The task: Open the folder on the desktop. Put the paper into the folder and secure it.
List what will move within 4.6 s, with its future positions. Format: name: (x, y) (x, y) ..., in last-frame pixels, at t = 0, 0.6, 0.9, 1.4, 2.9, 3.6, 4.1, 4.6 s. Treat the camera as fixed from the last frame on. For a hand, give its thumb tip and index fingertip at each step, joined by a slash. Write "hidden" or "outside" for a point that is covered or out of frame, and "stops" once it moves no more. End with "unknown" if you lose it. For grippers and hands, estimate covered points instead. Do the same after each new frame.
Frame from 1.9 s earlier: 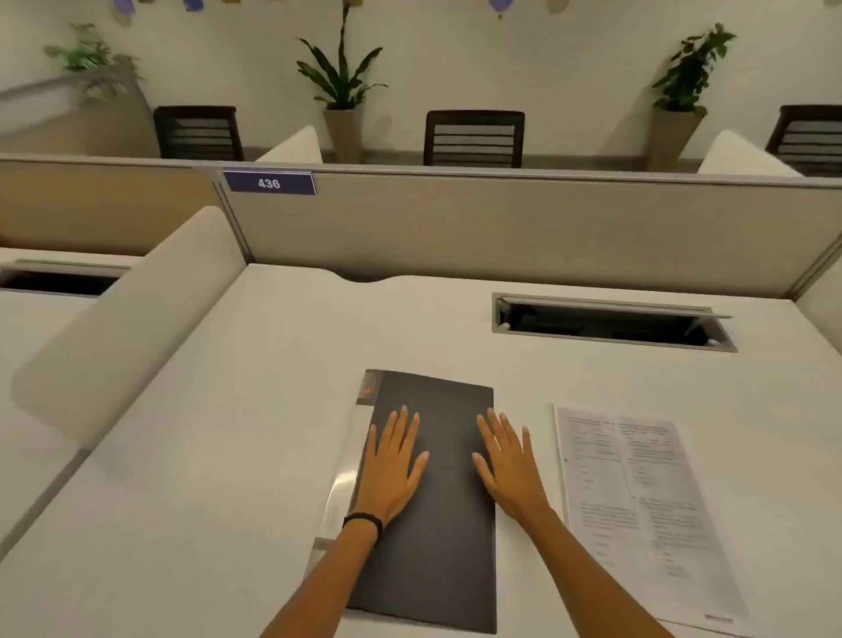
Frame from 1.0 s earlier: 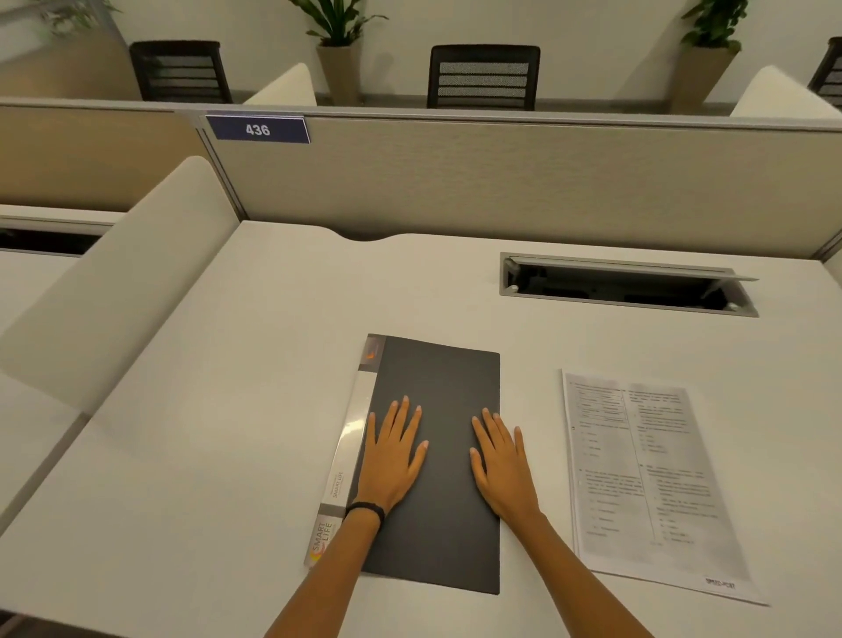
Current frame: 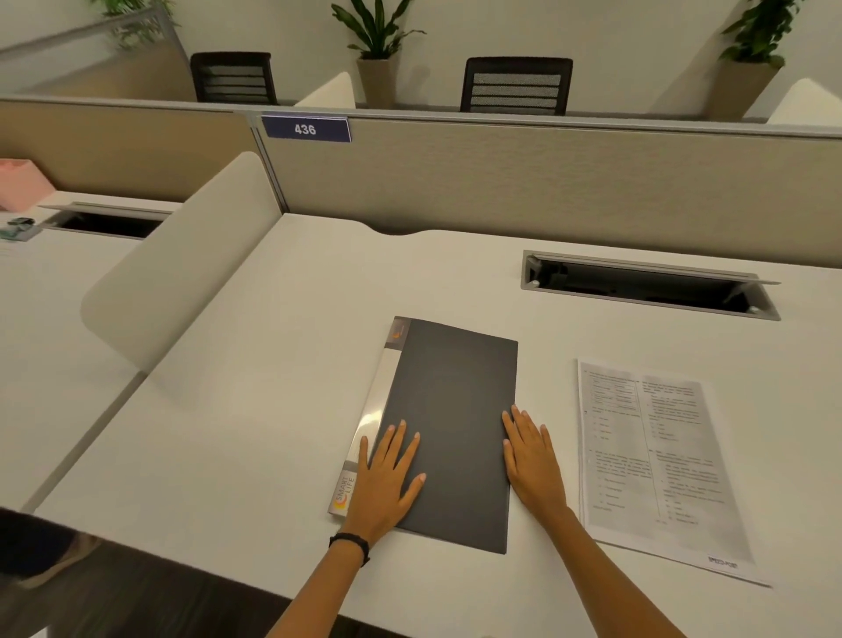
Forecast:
dark gray clip folder: (438, 426) (438, 426) (438, 426) (434, 419) (388, 411) stops
left hand: (423, 465)/(412, 446) (435, 536)/(429, 463) (432, 536)/(422, 474) (419, 503)/(418, 484) (258, 475)/(260, 466) (330, 427)/(300, 391) (391, 407)/(380, 373) (387, 425)/(374, 371)
right hand: (504, 440)/(508, 410) (508, 448)/(514, 417) (511, 447)/(514, 418) (509, 449)/(514, 418) (463, 403)/(465, 380) (464, 409)/(461, 384) stops

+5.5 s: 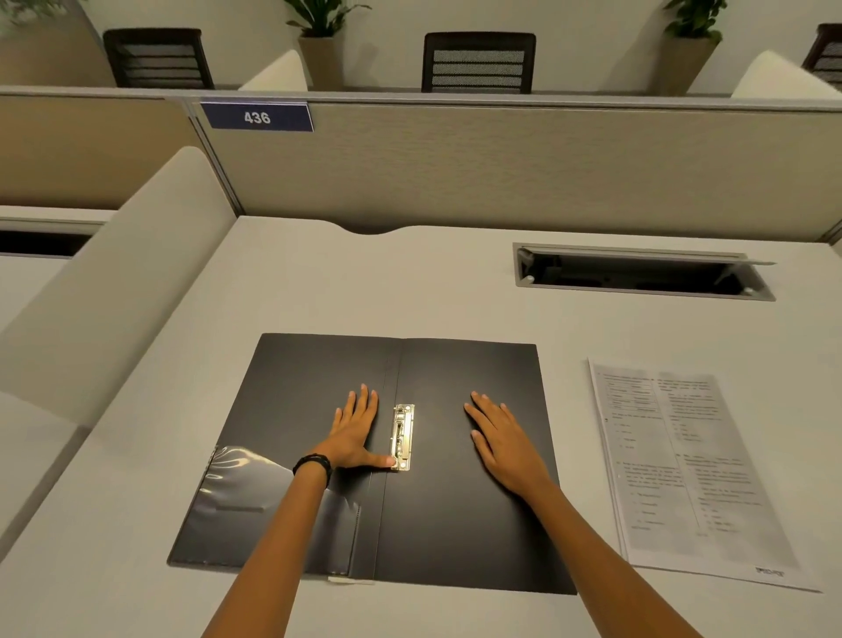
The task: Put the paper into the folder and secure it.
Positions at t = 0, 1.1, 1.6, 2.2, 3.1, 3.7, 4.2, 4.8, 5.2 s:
left hand: (397, 462)/(371, 390) (397, 465)/(372, 391) (396, 465)/(377, 388) (399, 466)/(380, 387) (396, 440)/(380, 384) (402, 404)/(386, 385) (402, 399)/(387, 383) (432, 393)/(429, 365) (587, 451)/(578, 427)
right hand: (472, 429)/(467, 399) (486, 428)/(483, 402) (485, 428)/(483, 401) (484, 428)/(484, 400) (485, 427)/(485, 400) (487, 426)/(487, 401) (486, 426)/(487, 400) (551, 433)/(551, 406) (725, 478)/(717, 448)

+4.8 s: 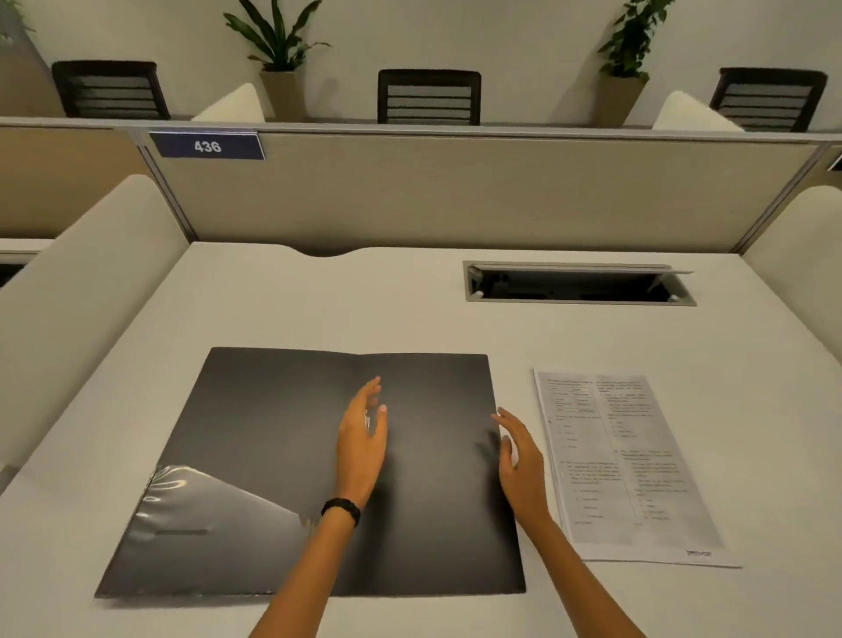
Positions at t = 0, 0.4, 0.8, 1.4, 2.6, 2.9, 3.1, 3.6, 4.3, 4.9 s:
stack of printed paper: (617, 456) (617, 456) (617, 463) (623, 465) (462, 453) (440, 467) (441, 468) (433, 463) (426, 459) (424, 458)
left hand: (381, 405)/(377, 377) (530, 452)/(522, 430) (563, 441)/(540, 423) (584, 453)/(569, 423) (405, 454)/(395, 421) (377, 468)/(368, 446) (371, 482)/(371, 477) (360, 482)/(358, 484) (342, 469)/(342, 479) (358, 440)/(359, 419)
right hand: (497, 438)/(495, 411) (655, 468)/(647, 441) (674, 473)/(675, 447) (686, 488)/(680, 462) (509, 440)/(510, 421) (490, 439)/(494, 423) (493, 442)/(497, 427) (481, 434)/(486, 422) (483, 428)/(497, 410) (478, 437)/(484, 416)

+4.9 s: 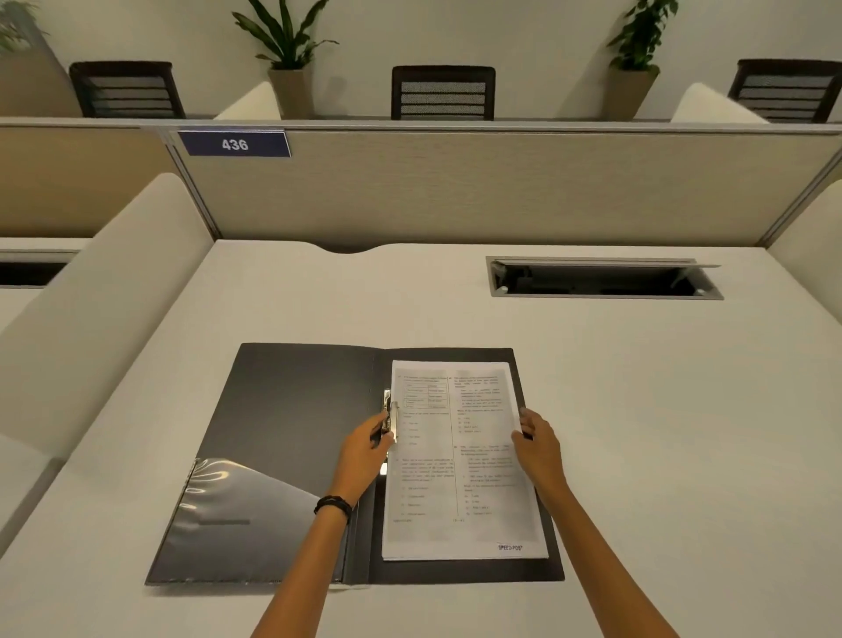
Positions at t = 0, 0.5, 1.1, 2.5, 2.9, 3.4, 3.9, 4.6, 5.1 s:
left hand: (395, 433)/(394, 413) (398, 459)/(382, 429) (401, 492)/(389, 465) (404, 546)/(389, 496) (410, 530)/(396, 485) (403, 543)/(392, 485) (404, 540)/(391, 490) (392, 516)/(387, 483) (394, 391)/(389, 367)
right hand: (513, 430)/(518, 409) (523, 445)/(529, 427) (522, 470)/(525, 446) (521, 556)/(519, 500) (515, 540)/(515, 485) (516, 544)/(510, 489) (519, 543)/(506, 499) (520, 487)/(529, 456) (514, 402)/(521, 384)

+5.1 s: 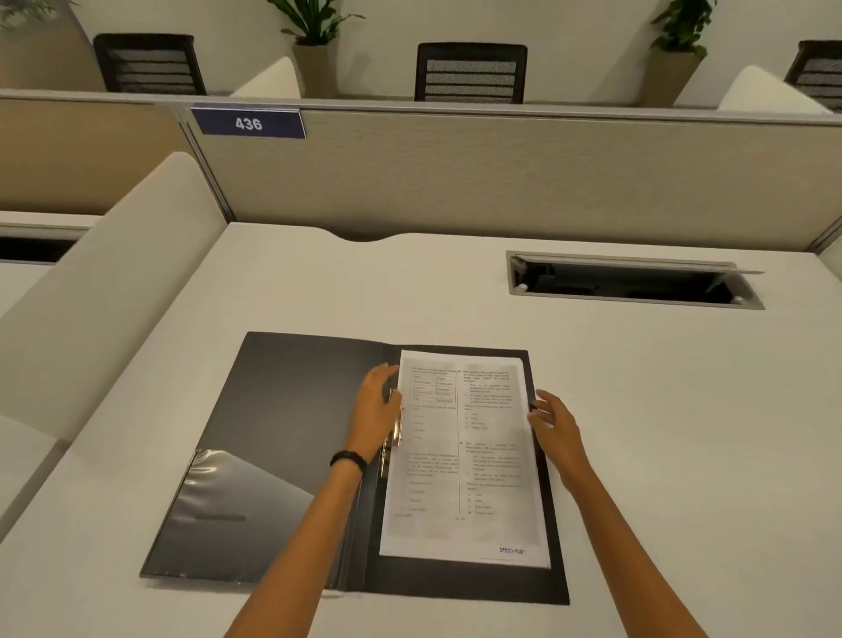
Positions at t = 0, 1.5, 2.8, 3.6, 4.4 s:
stack of printed paper: (464, 449) (465, 445) (467, 462) (468, 473) (468, 473)
left hand: (400, 393)/(397, 367) (407, 354)/(413, 350) (394, 512)/(388, 481) (386, 440)/(375, 414) (387, 415)/(395, 408)
right hand: (527, 412)/(536, 392) (511, 370)/(511, 355) (549, 515)/(552, 482) (540, 524)/(539, 492) (542, 528)/(537, 494)

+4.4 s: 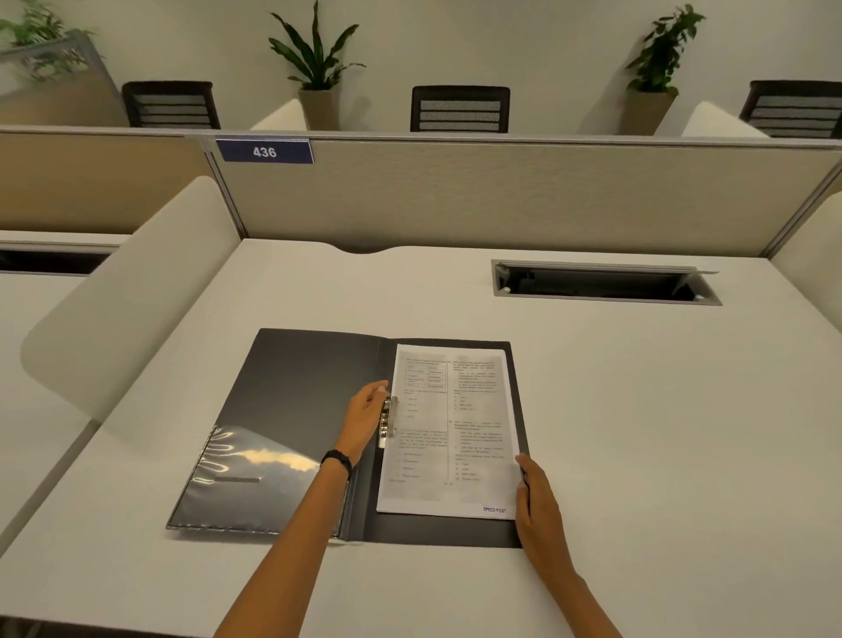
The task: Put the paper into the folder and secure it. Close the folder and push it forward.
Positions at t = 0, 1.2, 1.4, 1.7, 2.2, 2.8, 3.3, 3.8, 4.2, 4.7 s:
dark gray clip folder: (372, 430) (372, 430) (372, 430) (372, 430) (372, 430) (374, 427) (369, 428) (378, 433) (449, 431) (468, 437)
left hand: (384, 389)/(391, 385) (383, 439)/(333, 394) (390, 441)/(336, 391) (393, 442)/(338, 392) (390, 439)/(340, 395) (262, 421)/(239, 418) (229, 349)/(233, 360) (305, 322)/(330, 322) (423, 389)/(436, 386) (415, 450)/(418, 423)
right hand: (521, 485)/(517, 457) (519, 484)/(515, 456) (519, 485)/(518, 458) (519, 486)/(517, 459) (518, 485)/(516, 458) (519, 483)/(514, 456) (526, 480)/(522, 455) (519, 436)/(514, 411) (559, 397)/(527, 376) (521, 451)/(532, 436)

